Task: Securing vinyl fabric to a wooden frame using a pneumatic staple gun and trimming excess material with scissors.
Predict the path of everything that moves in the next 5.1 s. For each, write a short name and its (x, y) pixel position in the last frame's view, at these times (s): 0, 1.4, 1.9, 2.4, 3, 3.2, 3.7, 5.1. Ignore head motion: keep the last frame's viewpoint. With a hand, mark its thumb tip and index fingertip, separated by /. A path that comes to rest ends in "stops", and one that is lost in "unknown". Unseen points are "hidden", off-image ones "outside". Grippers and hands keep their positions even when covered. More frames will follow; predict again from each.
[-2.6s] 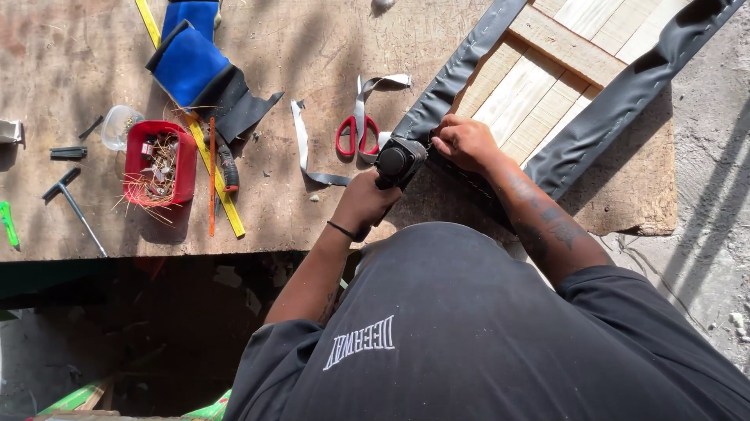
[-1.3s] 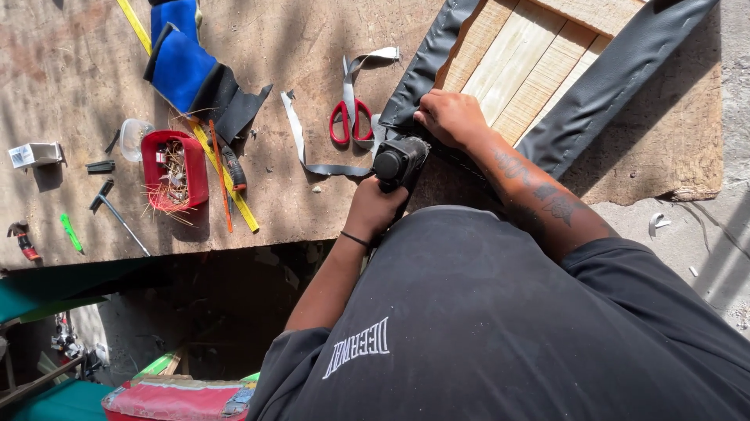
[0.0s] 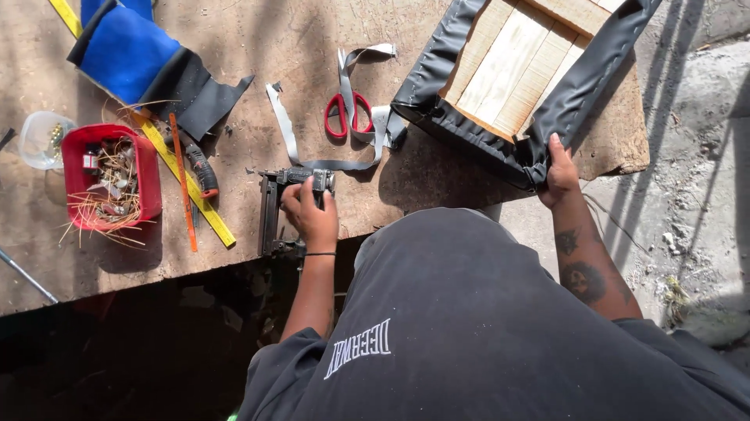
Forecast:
wooden frame covered in black vinyl: (521, 68) outside (454, 24) (478, 16) (469, 6) stops
pneumatic staple gun: (291, 205) (270, 217) stops
red-handled scissors: (347, 103) (347, 103) (347, 103) (347, 103) (342, 113) (315, 121) (671, 141) (696, 122)
thin grey-white vinyl scrap: (307, 161) (307, 161) (307, 161) (307, 161) (307, 161) (334, 130) (674, 125) hidden
left hand: (328, 197)/(313, 180) (536, 60)/(541, 63) (556, 32)/(477, 18) (494, 133)/(472, 127) (351, 130)/(334, 139) (321, 123)/(329, 130) (632, 170)/(620, 163) (460, 221)/(447, 214)
right hand: (553, 131)/(540, 126) (608, 201)/(589, 167) (584, 145)/(556, 139) (617, 86)/(634, 62) (643, 122)/(649, 110) (632, 144)/(632, 136) (640, 157)/(645, 120) (679, 143)/(676, 118)

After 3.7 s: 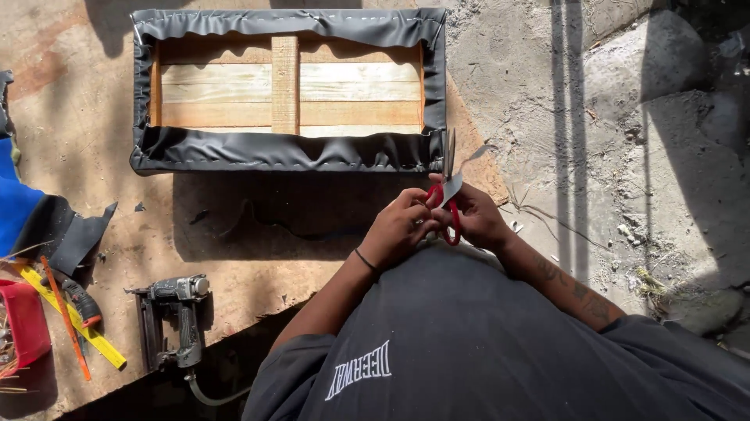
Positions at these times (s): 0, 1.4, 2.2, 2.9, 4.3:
red-handled scissors: (446, 199) (497, 162) (481, 157) (463, 152) (482, 168)
left hand: (436, 225)/(426, 220) (321, 295)/(316, 287) (436, 141)/(432, 140) (434, 134)/(429, 133) (417, 124)/(409, 123)
right hand: (433, 215)/(433, 178) (494, 182)/(491, 156) (474, 169)/(476, 144) (467, 156)/(461, 141) (471, 156)/(466, 176)

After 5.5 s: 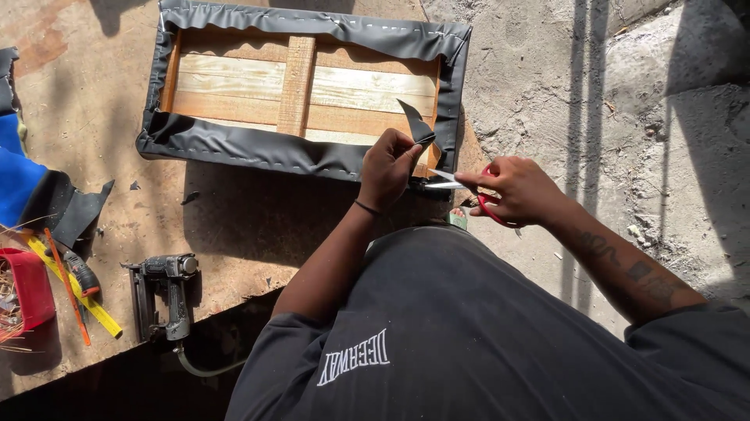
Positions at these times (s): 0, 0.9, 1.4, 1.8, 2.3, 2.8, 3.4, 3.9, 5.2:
wooden frame covered in black vinyl: (305, 91) (299, 101) (299, 101) (299, 101) (299, 101) (299, 101) (299, 101) (324, 95) (365, 144)
red-handled scissors: (471, 188) (414, 177) (384, 171) (381, 173) (337, 180) (287, 181) (257, 198) (437, 266) (445, 319)
long black vinyl strip: (417, 126) (453, 145) (427, 124) (429, 137) (374, 168) (333, 183) (215, 201) (214, 145) (385, 215)
left hand: (419, 147)/(412, 149) (464, 157)/(458, 158) (439, 145)/(437, 148) (453, 154)/(447, 152) (460, 167)/(454, 163) (453, 208)/(442, 204) (289, 213)/(253, 178) (214, 195)/(202, 167) (430, 263)/(445, 240)
right hand: (470, 210)/(461, 173) (424, 197)/(444, 185) (391, 203)/(405, 188) (377, 193)/(386, 177) (335, 189)/(342, 171) (276, 191)/(296, 160) (257, 209)/(277, 188) (417, 265)/(432, 247) (451, 316)/(429, 302)

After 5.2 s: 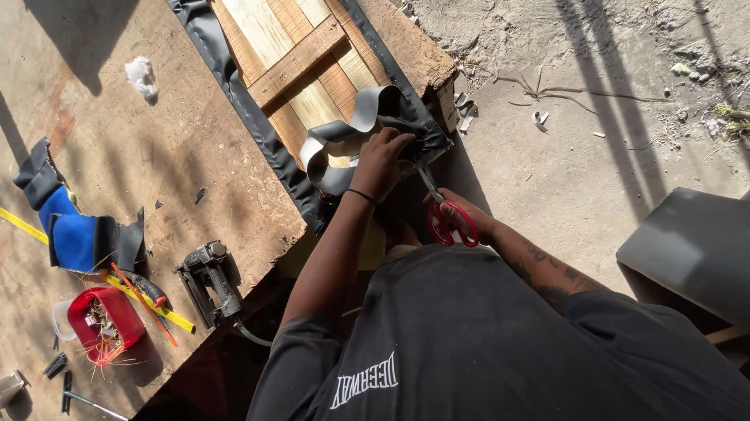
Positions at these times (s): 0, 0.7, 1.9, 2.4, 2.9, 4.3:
wooden frame covered in black vinyl: (311, 84) (304, 71) (304, 71) (304, 71) (304, 71) (323, 100)
red-handled scissors: (443, 209) (429, 183) (445, 172) (448, 153) (442, 136) (494, 106)
left hand: (410, 165)/(413, 134) (410, 143)/(414, 137) (406, 141)/(408, 132) (401, 145)/(400, 140) (397, 148)/(396, 143) (434, 144)/(414, 129)
right hand: (443, 201)/(425, 202) (446, 163)/(404, 172) (450, 150)/(424, 167) (444, 123)/(429, 152) (432, 105)/(425, 135) (494, 130)/(476, 103)

